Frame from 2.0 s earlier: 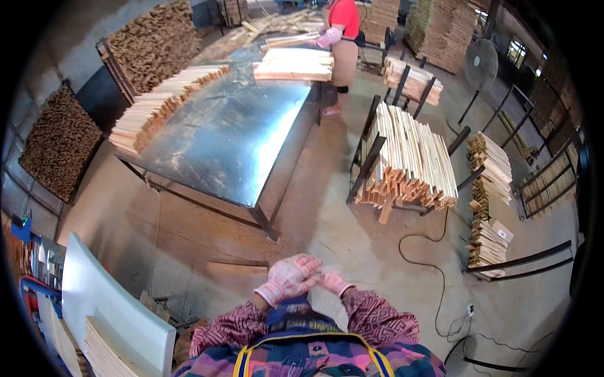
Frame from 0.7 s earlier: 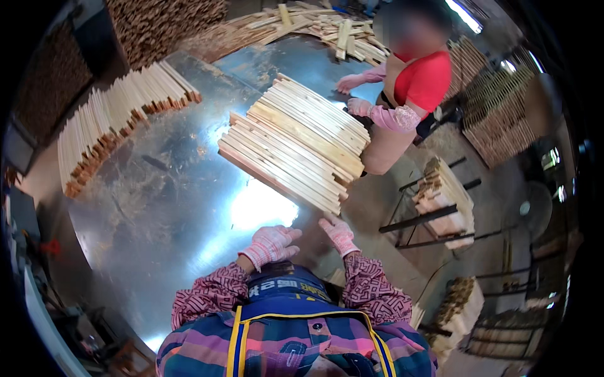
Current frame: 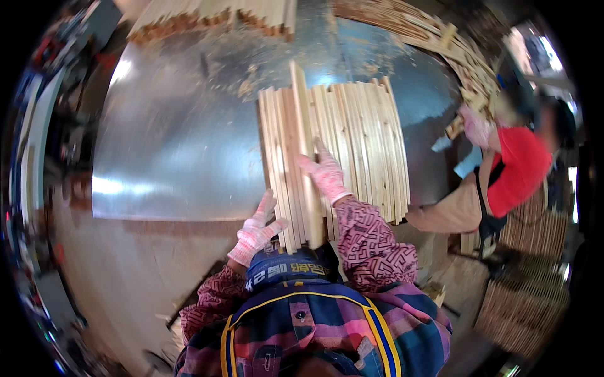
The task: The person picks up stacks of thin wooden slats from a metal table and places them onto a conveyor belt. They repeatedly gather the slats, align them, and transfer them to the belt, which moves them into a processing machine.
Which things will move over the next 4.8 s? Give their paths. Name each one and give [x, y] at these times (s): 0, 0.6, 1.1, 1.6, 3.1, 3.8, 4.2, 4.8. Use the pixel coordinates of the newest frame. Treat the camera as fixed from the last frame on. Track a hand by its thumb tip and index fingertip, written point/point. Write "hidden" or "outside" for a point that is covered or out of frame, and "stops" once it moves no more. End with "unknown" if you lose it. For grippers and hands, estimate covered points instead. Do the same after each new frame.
wide stack of pale wooden slats: [335, 158] [335, 158] [335, 158] [335, 158] [278, 103] [217, 73] [214, 43] [174, 3]
single flat wooden slat: [307, 156] [200, 365] hidden hidden hidden hidden hidden hidden
left hand: [281, 219]/[264, 191] [237, 351]/[222, 358] [264, 341]/[260, 341] [192, 304]/[174, 311] [208, 153]/[215, 151] [189, 139]/[190, 134] unknown
right hand: [299, 163]/[321, 143] [259, 249]/[246, 238] [261, 269]/[251, 255] [264, 187]/[259, 169] [347, 34]/[330, 40] outside/[277, 7] outside outside

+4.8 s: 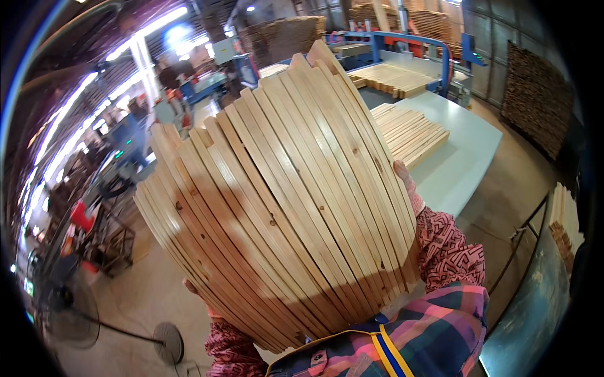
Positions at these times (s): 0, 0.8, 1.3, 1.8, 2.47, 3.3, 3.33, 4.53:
wide stack of pale wooden slats: [283, 203] [384, 153] [381, 175] [379, 169] [386, 159] [389, 165] [388, 165] [382, 152]
right hand: [397, 160]/[368, 160] [471, 138]/[453, 140] [460, 164]/[451, 173] [453, 163]/[446, 172] [445, 148]/[445, 158] [462, 158]/[456, 166] [460, 158]/[455, 165] [425, 144]/[424, 153]

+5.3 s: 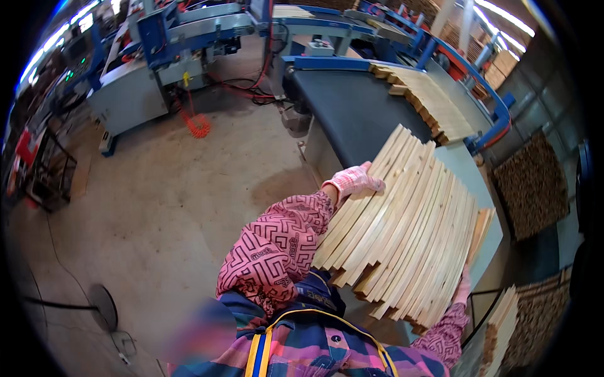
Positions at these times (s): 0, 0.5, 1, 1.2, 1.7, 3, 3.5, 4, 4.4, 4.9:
left hand: [379, 182]/[373, 175] [381, 189]/[363, 164] [381, 187]/[365, 165] [382, 189]/[363, 164] [377, 184]/[360, 165] [375, 178]/[363, 166] [376, 178]/[361, 164] [376, 178]/[363, 167] [374, 180]/[368, 169] [370, 179]/[369, 173]

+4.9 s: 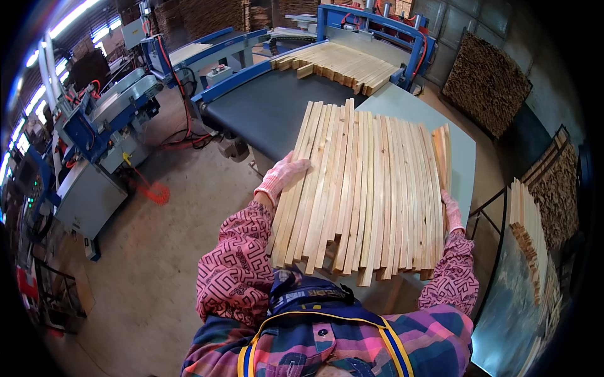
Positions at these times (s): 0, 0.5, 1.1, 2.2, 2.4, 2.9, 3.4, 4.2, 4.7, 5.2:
wide stack of pale wooden slats: [359, 188] [355, 187] [358, 190] [356, 196] [357, 202] [360, 194] [359, 194] [362, 194] [362, 199] [357, 198]
left hand: [306, 164]/[305, 159] [300, 163]/[304, 156] [305, 161]/[296, 156] [281, 148]/[284, 151] [280, 148]/[279, 149] [300, 143]/[301, 142] [300, 145]/[304, 147] [301, 148]/[301, 147] [311, 152]/[312, 132] [318, 138]/[321, 122]
right hand: [443, 190]/[435, 194] [442, 190]/[436, 193] [443, 191]/[438, 195] [441, 202]/[443, 197] [441, 201]/[434, 198] [448, 187]/[428, 187] [464, 200]/[443, 193] [458, 213]/[439, 202] [450, 209]/[440, 210] [442, 206]/[430, 202]

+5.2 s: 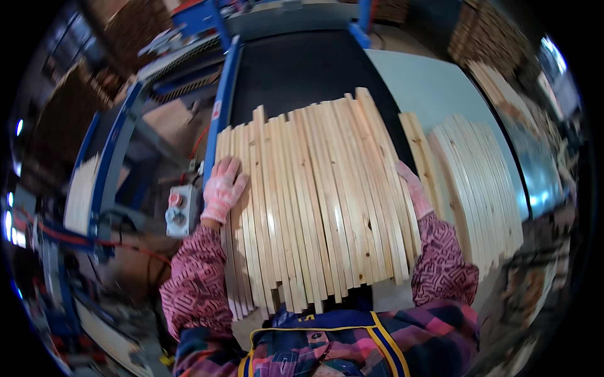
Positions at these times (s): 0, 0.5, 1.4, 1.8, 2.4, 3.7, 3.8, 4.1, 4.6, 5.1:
wide stack of pale wooden slats: [316, 203] [321, 214] [362, 214] [353, 223] [373, 225] [393, 214] stops
few tan wooden slats: hidden hidden [472, 186] [472, 186] [466, 198] [421, 185] [419, 183] [425, 161] [425, 161] hidden
left hand: [244, 176]/[237, 158] [273, 194]/[263, 174] [286, 194]/[273, 175] [285, 194]/[274, 177] [282, 194]/[271, 177] [184, 190]/[163, 178] [182, 190]/[162, 179] [187, 192]/[166, 180] [183, 186]/[170, 176] [221, 220]/[193, 206]
right hand: [403, 162]/[388, 162] [384, 163]/[397, 164] [461, 215]/[477, 197] [448, 226]/[473, 202] [449, 205]/[462, 191] [426, 182]/[428, 186] [424, 178]/[426, 183] [447, 194]/[443, 191] [448, 228]/[455, 222] [442, 229]/[453, 220]

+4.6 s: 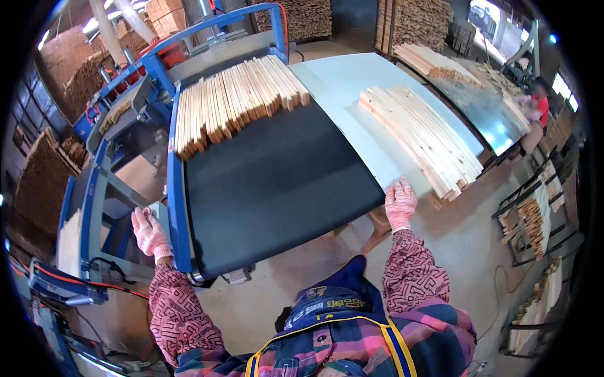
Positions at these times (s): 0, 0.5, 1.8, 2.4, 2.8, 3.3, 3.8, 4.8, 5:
narrow stack of wooden slats with wider boards: hidden hidden [518, 115] [518, 115] [518, 115] [518, 115] [516, 112] [509, 121] [500, 123]
left hand: [147, 216]/[136, 210] [179, 232]/[153, 221] [481, 240]/[479, 236] [499, 206]/[494, 205] [515, 176]/[512, 175] [514, 138]/[510, 136] [514, 131]/[508, 127] [511, 125]/[502, 122] [505, 124]/[495, 122]
right hand: [390, 189]/[395, 182] [384, 192]/[393, 180] [477, 247]/[471, 250] [494, 263]/[491, 264] [520, 184]/[518, 188] [521, 158]/[520, 162] [526, 119]/[525, 120] [513, 117]/[515, 122] [506, 117]/[505, 121]

